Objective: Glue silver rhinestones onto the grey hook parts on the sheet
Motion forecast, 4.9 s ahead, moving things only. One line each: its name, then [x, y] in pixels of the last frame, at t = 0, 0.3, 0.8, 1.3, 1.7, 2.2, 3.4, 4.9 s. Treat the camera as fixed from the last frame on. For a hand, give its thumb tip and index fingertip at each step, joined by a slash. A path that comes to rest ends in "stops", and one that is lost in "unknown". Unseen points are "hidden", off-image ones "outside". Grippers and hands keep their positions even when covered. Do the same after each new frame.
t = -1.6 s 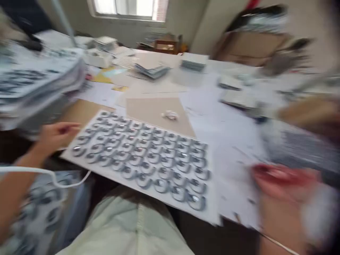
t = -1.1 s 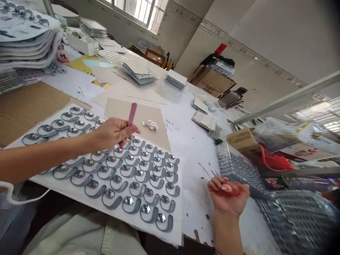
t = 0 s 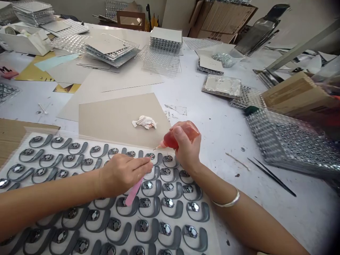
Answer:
red glue bottle: [178, 136] [172, 140] [166, 145] [166, 145] [166, 146] [170, 142] [169, 143] [171, 152]
pink tweezers: [136, 188] [137, 192] [138, 200] [138, 200] [137, 200] [136, 200] [135, 200] [133, 182]
right hand: [174, 127]/[174, 134] [164, 133]/[167, 139] [154, 139]/[160, 147] [154, 140]/[159, 149] [155, 141]/[159, 148] [160, 136]/[163, 143] [159, 138]/[161, 145] [154, 149]/[161, 154]

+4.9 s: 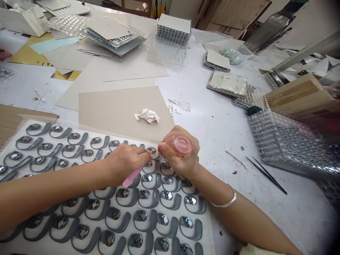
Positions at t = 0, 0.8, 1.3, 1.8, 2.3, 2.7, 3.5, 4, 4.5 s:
red glue bottle: [176, 147] [175, 146] [175, 147] [176, 147] [179, 141] [179, 140] [183, 152] [170, 154] [167, 153]
pink tweezers: [134, 174] [131, 161] [129, 158] [129, 159] [128, 160] [128, 162] [120, 204] [122, 218] [123, 217]
left hand: [143, 159]/[148, 159] [146, 156]/[149, 156] [144, 155]/[148, 155] [145, 156]/[149, 155] [144, 155]/[148, 155] [144, 156]/[148, 156] [139, 180]/[148, 177] [140, 182]/[146, 178] [140, 182]/[144, 179]
right hand: [159, 142]/[165, 148] [160, 141]/[164, 148] [160, 142]/[163, 149] [160, 142]/[164, 149] [165, 136]/[168, 147] [166, 134]/[169, 146] [175, 141]/[174, 150] [158, 149]/[159, 155] [155, 149]/[157, 155]

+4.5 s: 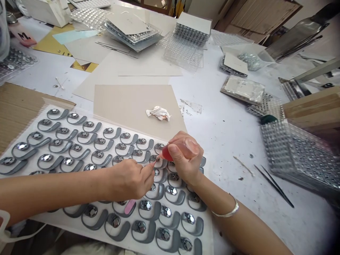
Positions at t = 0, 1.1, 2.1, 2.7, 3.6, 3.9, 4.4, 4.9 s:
red glue bottle: [180, 149] [184, 150] [183, 152] [186, 157] [187, 160] stops
pink tweezers: [131, 203] [131, 203] [131, 202] [132, 200] [131, 193] [131, 192] [131, 186] [131, 175]
right hand: [168, 144]/[169, 150] [174, 144]/[173, 148] [171, 146]/[168, 153] [170, 151]/[173, 156] [170, 155]/[174, 159] [170, 155]/[173, 159] stops

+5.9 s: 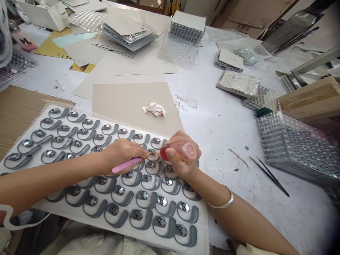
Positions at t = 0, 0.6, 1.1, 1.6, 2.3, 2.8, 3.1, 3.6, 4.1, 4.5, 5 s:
red glue bottle: [180, 152] [178, 151] [178, 150] [196, 143] [174, 158] stops
pink tweezers: [128, 164] [127, 164] [127, 165] [127, 182] [127, 211] stops
right hand: [166, 147]/[167, 151] [165, 147]/[166, 150] [163, 147]/[166, 150] [201, 132]/[191, 143] [163, 151]/[165, 158] [157, 152]/[162, 164] [158, 151]/[161, 161] [158, 150]/[161, 160] [158, 151]/[161, 161] [163, 150]/[165, 157] [161, 151]/[162, 159]

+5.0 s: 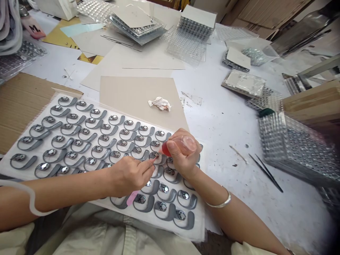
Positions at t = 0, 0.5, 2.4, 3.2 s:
right hand: [168, 140]/[168, 148] [167, 142]/[168, 150] [166, 145]/[170, 152] [182, 141]/[178, 150]

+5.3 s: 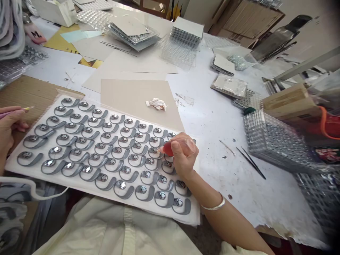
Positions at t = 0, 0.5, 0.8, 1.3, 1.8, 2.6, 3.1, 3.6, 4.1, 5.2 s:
red glue bottle: [178, 147] [195, 141] [189, 141] [176, 151] [170, 152] [169, 153] [170, 153] [194, 137] [199, 137] [199, 137]
pink tweezers: hidden [91, 178] [131, 188] [134, 201] [138, 211] [138, 212] [138, 212] [137, 213] [134, 212] [129, 219]
black tweezers: [252, 163] [252, 163] [252, 163] [252, 163] [252, 163] [252, 163] [252, 163] [252, 163] [252, 163] [209, 158]
right hand: [173, 141]/[167, 149] [209, 131]/[194, 134] [184, 135]/[182, 136] [166, 146]/[166, 154] [158, 149]/[159, 154] [158, 150]/[159, 157] [158, 149]/[157, 156] [192, 135]/[195, 129] [209, 145]/[210, 137] [217, 167]/[215, 162]

